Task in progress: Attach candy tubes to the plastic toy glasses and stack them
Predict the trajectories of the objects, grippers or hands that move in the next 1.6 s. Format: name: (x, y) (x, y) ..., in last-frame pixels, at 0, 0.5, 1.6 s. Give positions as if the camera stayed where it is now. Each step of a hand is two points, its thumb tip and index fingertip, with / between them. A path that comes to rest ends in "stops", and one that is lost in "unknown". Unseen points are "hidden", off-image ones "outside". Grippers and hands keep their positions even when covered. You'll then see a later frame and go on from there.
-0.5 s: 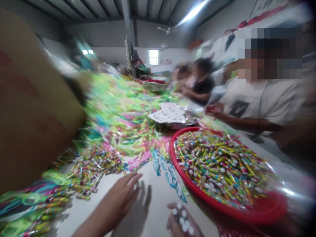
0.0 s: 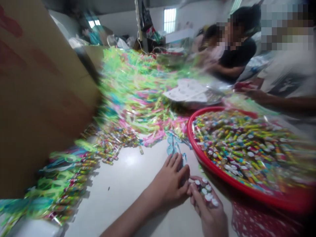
bunch of white-capped candy tubes: hidden (194, 192) (189, 199)
blue toy glasses: (182, 162) (152, 177) (151, 191)
blue toy glasses: (176, 150) (156, 169) (156, 169)
blue toy glasses: (170, 145) (160, 158) (160, 158)
left hand: (189, 185)/(188, 170) (152, 188)/(158, 179) (162, 197)/(168, 194)

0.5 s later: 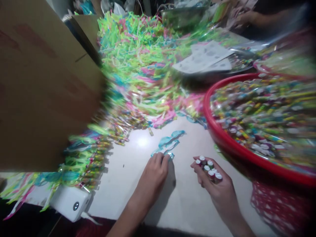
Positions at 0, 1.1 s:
bunch of white-capped candy tubes: (209, 169) (204, 175)
blue toy glasses: (163, 155) (163, 168)
left hand: (164, 164)/(170, 157) (175, 173)/(181, 170)
right hand: (194, 165)/(195, 160) (189, 172)/(188, 172)

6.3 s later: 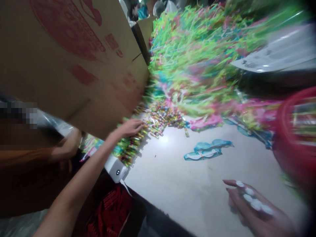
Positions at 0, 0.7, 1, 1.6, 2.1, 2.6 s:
bunch of white-capped candy tubes: (252, 199) (263, 200) (262, 200) (264, 202) (265, 205) (251, 202)
blue toy glasses: (202, 155) (197, 154) (198, 162) (201, 167) (202, 172) (193, 172)
left hand: (143, 125)/(145, 126) (190, 163)/(195, 159) (201, 171)/(197, 155) (210, 165)/(201, 151) (208, 184)/(226, 174) (212, 184)/(219, 180)
right hand: (228, 187)/(226, 184) (240, 187)/(241, 181) (240, 188)/(232, 175) (243, 189)/(235, 178) (243, 190)/(234, 180) (230, 190)/(227, 183)

